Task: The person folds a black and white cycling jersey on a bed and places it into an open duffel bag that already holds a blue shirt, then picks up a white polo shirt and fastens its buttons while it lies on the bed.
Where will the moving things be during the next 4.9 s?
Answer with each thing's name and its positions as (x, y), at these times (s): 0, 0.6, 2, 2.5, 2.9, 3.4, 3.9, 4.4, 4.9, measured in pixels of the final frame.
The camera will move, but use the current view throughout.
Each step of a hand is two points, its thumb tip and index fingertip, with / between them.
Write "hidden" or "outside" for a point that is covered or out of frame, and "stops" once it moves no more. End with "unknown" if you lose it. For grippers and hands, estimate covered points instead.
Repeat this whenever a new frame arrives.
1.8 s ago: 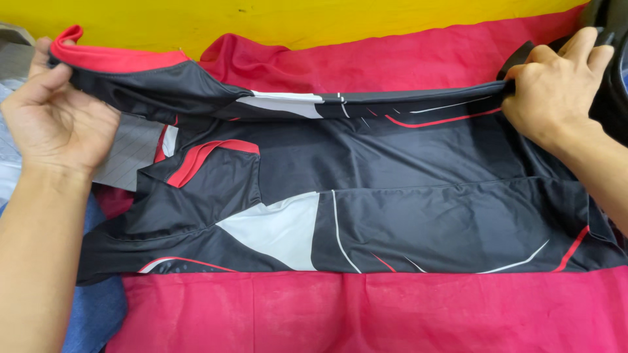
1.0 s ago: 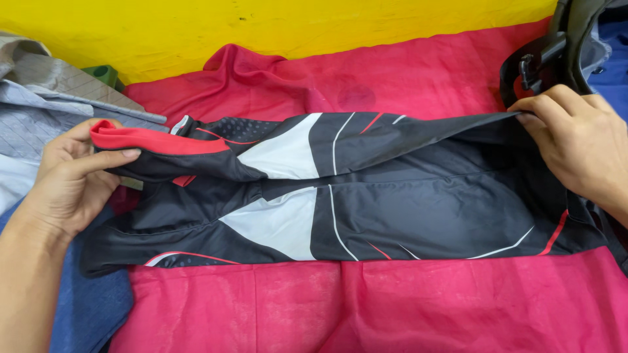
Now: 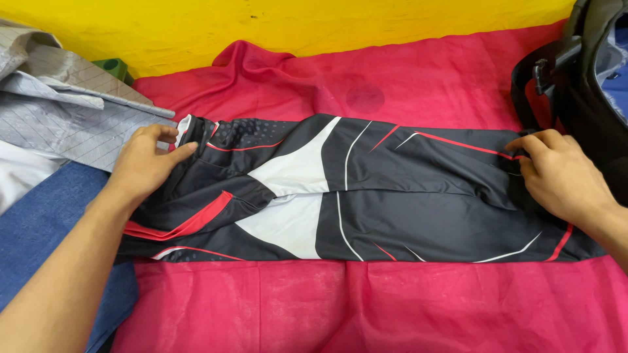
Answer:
left hand: (193, 148)/(175, 134) (147, 84)/(155, 86) (208, 187)/(203, 182) (211, 183)/(219, 158) (225, 181)/(204, 154) (218, 181)/(197, 154) (229, 225)/(226, 197) (239, 235)/(240, 216) (231, 216)/(231, 209)
right hand: (523, 162)/(509, 146) (548, 170)/(520, 126) (514, 180)/(510, 170) (485, 173)/(478, 162) (474, 175)/(485, 141) (497, 188)/(501, 154) (532, 198)/(558, 172) (526, 187)/(567, 178) (522, 193)/(553, 180)

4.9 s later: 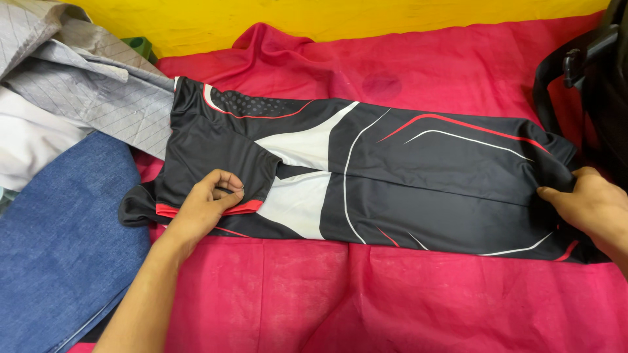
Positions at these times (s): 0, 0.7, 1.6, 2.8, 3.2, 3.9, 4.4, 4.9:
black, white and red cycling jersey: (355, 174) (356, 174) (355, 169) (355, 168) (353, 169) (302, 167) stops
left hand: (240, 196)/(240, 189) (245, 196)/(242, 187) (258, 205)/(252, 190) (259, 206)/(252, 189) (257, 205)/(251, 189) (258, 204)/(251, 191) (333, 175)/(309, 159) (328, 151)/(323, 149)
right hand: (539, 190)/(574, 178) (543, 185)/(563, 180) (529, 163)/(527, 167) (534, 160)/(522, 173) (524, 150)/(515, 156) (364, 157)/(366, 148) (420, 165)/(411, 163) (442, 172)/(433, 168)

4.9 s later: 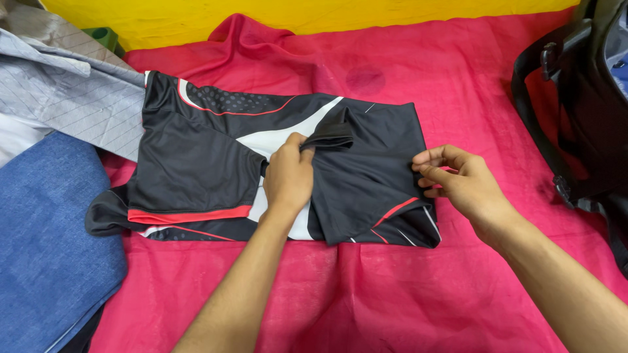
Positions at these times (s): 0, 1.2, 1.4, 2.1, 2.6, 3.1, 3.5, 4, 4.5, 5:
black, white and red cycling jersey: (283, 165) (276, 164) (275, 163) (274, 164) (274, 164) (274, 164) (267, 164) (267, 165) (270, 166) (273, 164)
left hand: (312, 147)/(306, 145) (294, 165)/(271, 165) (291, 163)/(272, 168) (266, 144)/(251, 150) (292, 161)/(264, 154) (285, 141)/(268, 140) (253, 141)/(231, 129) (182, 172)/(144, 159) (183, 170)/(155, 161) (190, 134)/(182, 111)
right hand: (425, 166)/(417, 162) (390, 204)/(386, 189) (387, 203)/(384, 191) (387, 208)/(383, 198) (383, 207)/(378, 198) (379, 201)/(371, 192) (360, 201)/(354, 187) (333, 233)/(314, 192) stops

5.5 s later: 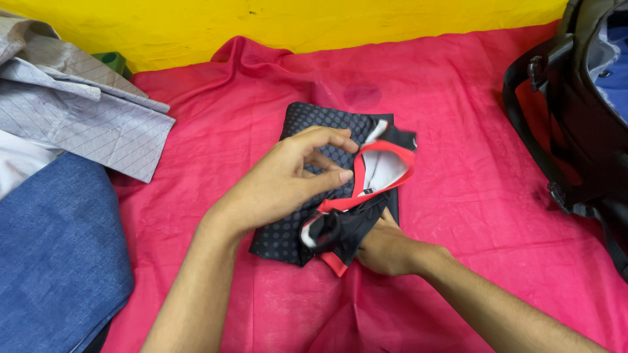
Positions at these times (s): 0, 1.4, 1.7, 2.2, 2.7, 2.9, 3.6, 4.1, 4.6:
left hand: (342, 179)/(347, 154) (293, 135)/(291, 112) (275, 120)/(269, 112) (306, 164)/(290, 140) (308, 168)/(289, 142) (308, 167)/(291, 142) (297, 171)/(285, 151) (284, 177)/(260, 173) (289, 176)/(269, 162)
right hand: (347, 246)/(328, 234) (370, 145)/(392, 125) (373, 144)/(388, 112) (365, 193)/(391, 148) (377, 209)/(381, 176) (372, 191)/(381, 163) (349, 212)/(344, 179) (375, 177)/(383, 168) (374, 180)/(382, 169)

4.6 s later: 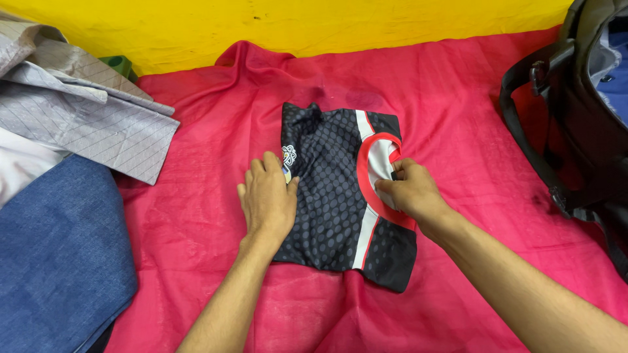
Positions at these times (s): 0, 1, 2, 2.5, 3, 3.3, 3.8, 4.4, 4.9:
black, white and red cycling jersey: (341, 192) (380, 219) (438, 206) (510, 187) outside outside outside outside outside
left hand: (295, 180)/(274, 165) (334, 189)/(296, 145) (367, 195)/(361, 121) (422, 166)/(415, 99) (627, 127)/(620, 38) outside outside (623, 96)/(602, 54) (621, 99)/outside
right hand: (380, 184)/(388, 174) (436, 181)/(447, 143) (494, 230)/(526, 119) (585, 214)/outside outside outside outside outside outside

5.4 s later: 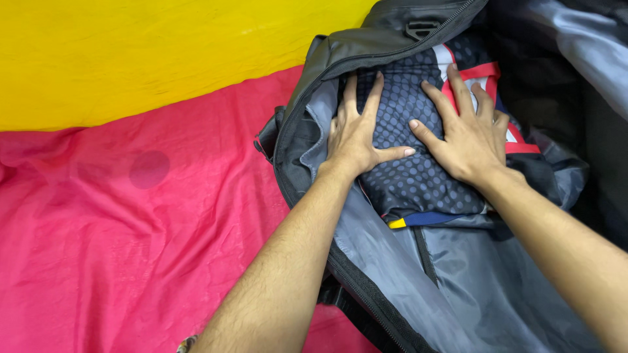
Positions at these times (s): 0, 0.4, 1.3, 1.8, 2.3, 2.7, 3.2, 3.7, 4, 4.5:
black, white and red cycling jersey: (437, 137) (442, 139) (438, 140) (438, 140) (438, 140) (438, 140) (437, 141) (436, 142) (437, 140) (450, 137)
left hand: (409, 159)/(377, 75) (411, 162)/(377, 75) (415, 158)/(373, 80) (415, 158)/(374, 82) (415, 158)/(374, 82) (414, 158)/(374, 83) (413, 159)/(373, 84) (414, 161)/(372, 83) (401, 152)/(357, 98) (355, 139)/(376, 132)
right hand: (411, 129)/(427, 84) (411, 131)/(433, 82) (412, 123)/(439, 79) (413, 123)/(440, 80) (413, 125)/(439, 82) (412, 125)/(439, 82) (411, 125)/(437, 83) (413, 128)/(437, 85) (411, 132)/(434, 89) (352, 140)/(356, 139)

